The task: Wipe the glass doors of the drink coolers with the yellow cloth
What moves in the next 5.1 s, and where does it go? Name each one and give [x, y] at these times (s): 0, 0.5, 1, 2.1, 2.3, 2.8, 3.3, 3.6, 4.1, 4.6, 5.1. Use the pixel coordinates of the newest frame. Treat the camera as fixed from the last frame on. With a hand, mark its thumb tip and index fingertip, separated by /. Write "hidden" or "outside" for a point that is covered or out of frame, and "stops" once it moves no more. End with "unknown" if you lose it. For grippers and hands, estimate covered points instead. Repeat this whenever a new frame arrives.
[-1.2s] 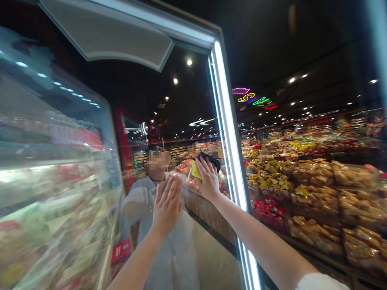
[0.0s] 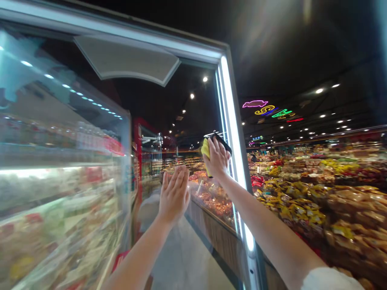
yellow and black cloth: [214, 153] [189, 159] [169, 169] [100, 183] [70, 166] [14, 174] [4, 170] [40, 126] [103, 138] [148, 138] [184, 145]
left hand: [185, 188]/[189, 169] [166, 187]/[168, 167] [130, 200]/[129, 177] [42, 235]/[46, 206] [24, 239]/[18, 210] outside outside outside [49, 185]/[49, 161] [86, 157]/[88, 136] [129, 152]/[134, 135]
right hand: [205, 153]/[208, 139] [183, 167]/[179, 150] [160, 177]/[156, 160] [79, 191]/[79, 178] [54, 178]/[52, 163] outside outside [23, 135]/[23, 118] [88, 138]/[94, 122] [135, 134]/[140, 120] [175, 140]/[180, 128]

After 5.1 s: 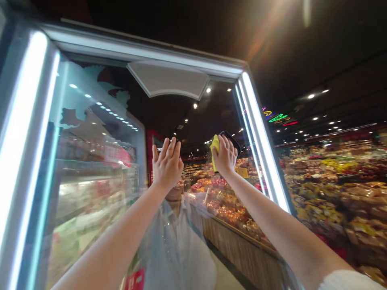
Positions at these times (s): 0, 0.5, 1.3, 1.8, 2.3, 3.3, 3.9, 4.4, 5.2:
yellow and black cloth: [221, 150] [238, 152] [239, 126] [219, 125] [200, 132] [124, 139] [109, 141] [143, 142] [216, 171]
left hand: [179, 158]/[181, 142] [198, 163]/[200, 145] [206, 150]/[205, 137] [196, 142]/[196, 130] [172, 153]/[174, 139] [97, 189]/[97, 167] [82, 212]/[85, 186] [106, 202]/[103, 178] [192, 178]/[193, 160]
right hand: [214, 145]/[216, 134] [232, 148]/[233, 136] [233, 123]/[234, 114] [214, 123]/[213, 112] [193, 133]/[188, 121] [118, 144]/[107, 132] [94, 144]/[84, 132] [137, 150]/[132, 135] [211, 177]/[207, 162]

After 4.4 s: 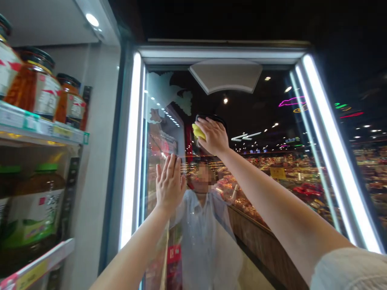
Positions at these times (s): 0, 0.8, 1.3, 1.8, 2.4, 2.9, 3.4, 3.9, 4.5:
yellow and black cloth: [205, 130] [271, 160] [345, 166] [372, 178] outside hidden hidden hidden hidden
silver-framed glass cooler door: [233, 205] [233, 205] [236, 181] [237, 186] [299, 235] hidden hidden hidden hidden
left hand: [182, 176]/[181, 158] [249, 165]/[251, 148] [295, 178]/[302, 160] [346, 192]/[350, 172] outside unknown
right hand: [201, 137]/[196, 124] [266, 166]/[261, 151] [353, 174]/[334, 158] [358, 161]/[352, 165] outside unknown

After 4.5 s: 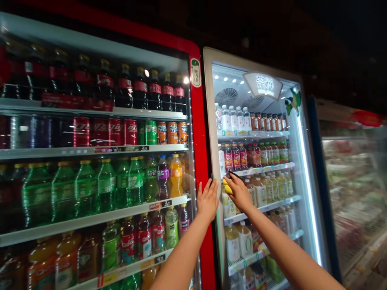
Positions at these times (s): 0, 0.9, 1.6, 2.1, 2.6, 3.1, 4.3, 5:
yellow and black cloth: [228, 184] [188, 141] [171, 124] [169, 109] [169, 112] [146, 112] outside outside
silver-framed glass cooler door: [266, 193] [187, 108] stops
left hand: [218, 197]/[220, 183] [176, 181]/[177, 167] [148, 153]/[148, 136] [144, 140]/[144, 125] [131, 139]/[130, 123] [102, 150]/[101, 133] outside outside
right hand: [232, 192]/[225, 178] [187, 150]/[184, 132] [164, 130]/[163, 117] [162, 115]/[160, 102] [163, 115]/[162, 107] [137, 118]/[138, 110] outside outside

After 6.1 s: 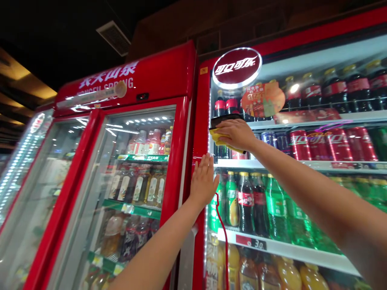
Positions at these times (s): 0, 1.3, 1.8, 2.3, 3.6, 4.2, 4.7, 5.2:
yellow and black cloth: [224, 133] [265, 136] [283, 130] [321, 122] outside outside outside outside
left hand: [216, 174]/[213, 156] [237, 157]/[236, 140] [255, 147]/[255, 131] [281, 138]/[282, 119] outside outside outside outside
right hand: [218, 135]/[213, 131] [259, 147]/[252, 137] [275, 143]/[269, 131] [309, 135]/[300, 119] outside outside outside outside

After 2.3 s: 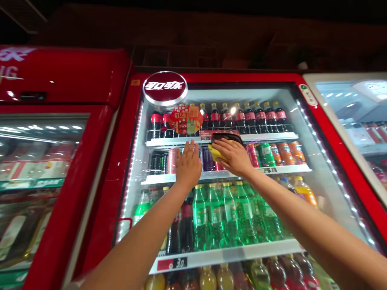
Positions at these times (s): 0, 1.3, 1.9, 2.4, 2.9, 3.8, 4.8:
yellow and black cloth: [223, 147] [274, 132] [295, 138] [310, 143] [322, 143] [339, 170] [322, 147]
left hand: [198, 159]/[199, 143] [258, 153]/[258, 139] [273, 156]/[279, 138] [290, 158]/[292, 142] [306, 162]/[310, 145] [316, 180]/[320, 161] [292, 172]/[290, 153]
right hand: [216, 156]/[211, 144] [268, 141]/[262, 129] [294, 149]/[283, 136] [310, 155]/[297, 142] [318, 152]/[309, 139] [333, 178]/[324, 161] [316, 157]/[309, 144]

